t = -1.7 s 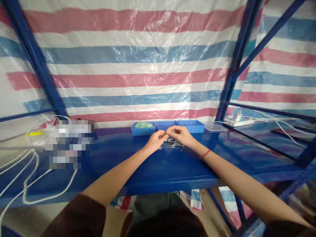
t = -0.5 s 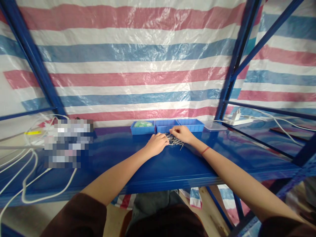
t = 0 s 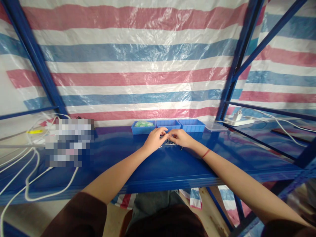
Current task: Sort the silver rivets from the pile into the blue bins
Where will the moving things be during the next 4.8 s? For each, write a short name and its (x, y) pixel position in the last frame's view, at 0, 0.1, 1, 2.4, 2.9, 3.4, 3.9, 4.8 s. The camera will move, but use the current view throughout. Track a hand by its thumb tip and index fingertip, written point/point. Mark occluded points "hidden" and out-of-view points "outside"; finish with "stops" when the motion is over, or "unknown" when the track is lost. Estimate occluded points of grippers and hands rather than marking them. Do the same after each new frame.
left hand: (167, 135)/(168, 131) (166, 134)/(167, 130) (166, 132)/(165, 127) (168, 133)/(167, 133) (166, 131)/(166, 130) (165, 130)/(164, 126) (168, 145)/(166, 146) (165, 142)/(166, 141)
right hand: (168, 137)/(168, 140) (167, 137)/(167, 140) (170, 129)/(172, 135) (166, 137)/(167, 138) (170, 131)/(169, 131) (172, 129)/(170, 131) (180, 129)/(184, 133) (171, 137)/(169, 137)

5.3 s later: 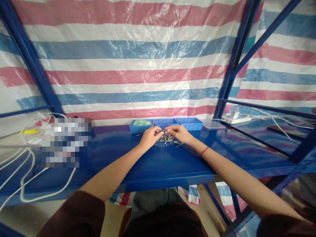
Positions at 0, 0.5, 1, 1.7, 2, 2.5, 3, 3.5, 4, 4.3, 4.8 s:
silver rivet: (164, 131) (165, 130) (165, 129) (189, 117) hidden hidden hidden hidden hidden hidden hidden
silver rivet: hidden hidden hidden hidden hidden hidden (165, 134) (164, 131) (164, 129) (183, 119) hidden
left hand: (163, 133)/(162, 132) (163, 130)/(163, 130) (163, 131)/(162, 130) (169, 145)/(168, 138) (166, 142)/(167, 140) (163, 139)/(165, 139) (164, 135)/(164, 136) (166, 134)/(166, 137) (164, 132)/(163, 129) (166, 140)/(166, 136) (164, 137)/(165, 137)
right hand: (167, 131)/(164, 130) (165, 132)/(164, 135) (166, 129)/(167, 128) (189, 118)/(190, 115) (180, 126)/(179, 126) (167, 139)/(165, 140) (166, 133)/(165, 134) (165, 131)/(164, 132) (169, 128)/(168, 131) (184, 120)/(185, 124) (170, 132)/(169, 131)

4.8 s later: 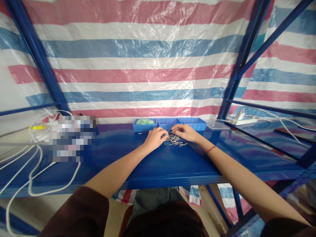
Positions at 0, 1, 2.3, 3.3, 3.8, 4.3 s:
left hand: (167, 136)/(168, 136) (169, 133)/(169, 133) (168, 140)/(169, 142) (166, 131)/(167, 133) stops
right hand: (173, 131)/(172, 131) (169, 130)/(168, 130) (172, 137)/(172, 138) (169, 134)/(168, 134) (169, 134)/(167, 135) (170, 130)/(169, 129)

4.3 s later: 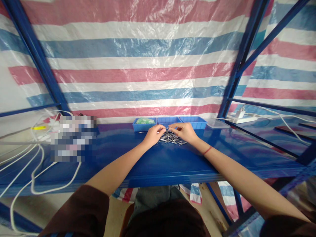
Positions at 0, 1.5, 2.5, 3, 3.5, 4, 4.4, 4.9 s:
left hand: (165, 130)/(166, 130) (168, 139)/(167, 136) (166, 131)/(164, 131) (168, 130)/(166, 130) (170, 139)/(169, 137) (168, 137)/(168, 139) (170, 132)/(170, 132) (170, 132)/(170, 132)
right hand: (170, 129)/(169, 128) (171, 136)/(170, 137) (168, 131)/(166, 131) (168, 132)/(168, 134) (187, 117)/(186, 125) (172, 139)/(169, 137) (168, 134)/(167, 134) (170, 134)/(167, 133)

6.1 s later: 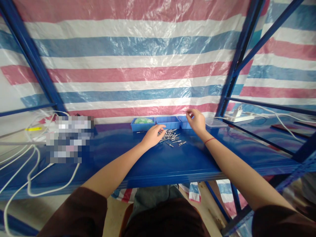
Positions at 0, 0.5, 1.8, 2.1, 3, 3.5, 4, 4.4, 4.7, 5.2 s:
silver rivet: hidden hidden (167, 127) (167, 128) (166, 127) (186, 115) hidden hidden hidden hidden
left hand: (165, 132)/(167, 128) (170, 140)/(172, 139) (167, 129)/(167, 128) (168, 130)/(168, 129) (165, 129)/(165, 128) (166, 135)/(168, 132) (168, 138)/(170, 136) (167, 136)/(167, 129) (167, 130)/(167, 131) (166, 127)/(166, 126)
right hand: (187, 115)/(185, 114) (170, 138)/(168, 138) (166, 132)/(164, 130) (166, 132)/(165, 131) (167, 129)/(166, 127) (187, 116)/(185, 114) (172, 137)/(168, 138) (170, 128)/(169, 129) (169, 126)/(168, 127) (166, 130)/(166, 130)

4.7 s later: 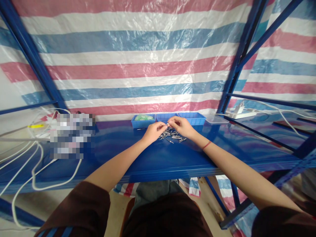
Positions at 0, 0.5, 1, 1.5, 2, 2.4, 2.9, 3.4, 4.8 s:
silver rivet: (167, 124) (166, 123) (167, 123) (166, 122) (189, 110) hidden hidden hidden hidden
left hand: (167, 127)/(167, 127) (166, 124)/(166, 122) (167, 124)/(166, 123) (166, 125)/(166, 123) (167, 132)/(169, 130) (167, 133)/(169, 134) (166, 133)/(169, 132) (166, 130)/(167, 126) (166, 126)/(166, 125)
right hand: (169, 123)/(168, 124) (166, 127)/(166, 127) (167, 125)/(168, 125) (168, 125)/(166, 122) (190, 114)/(187, 110) (169, 134)/(167, 134) (169, 133)/(167, 135) (168, 127)/(165, 128) (168, 125)/(166, 125)

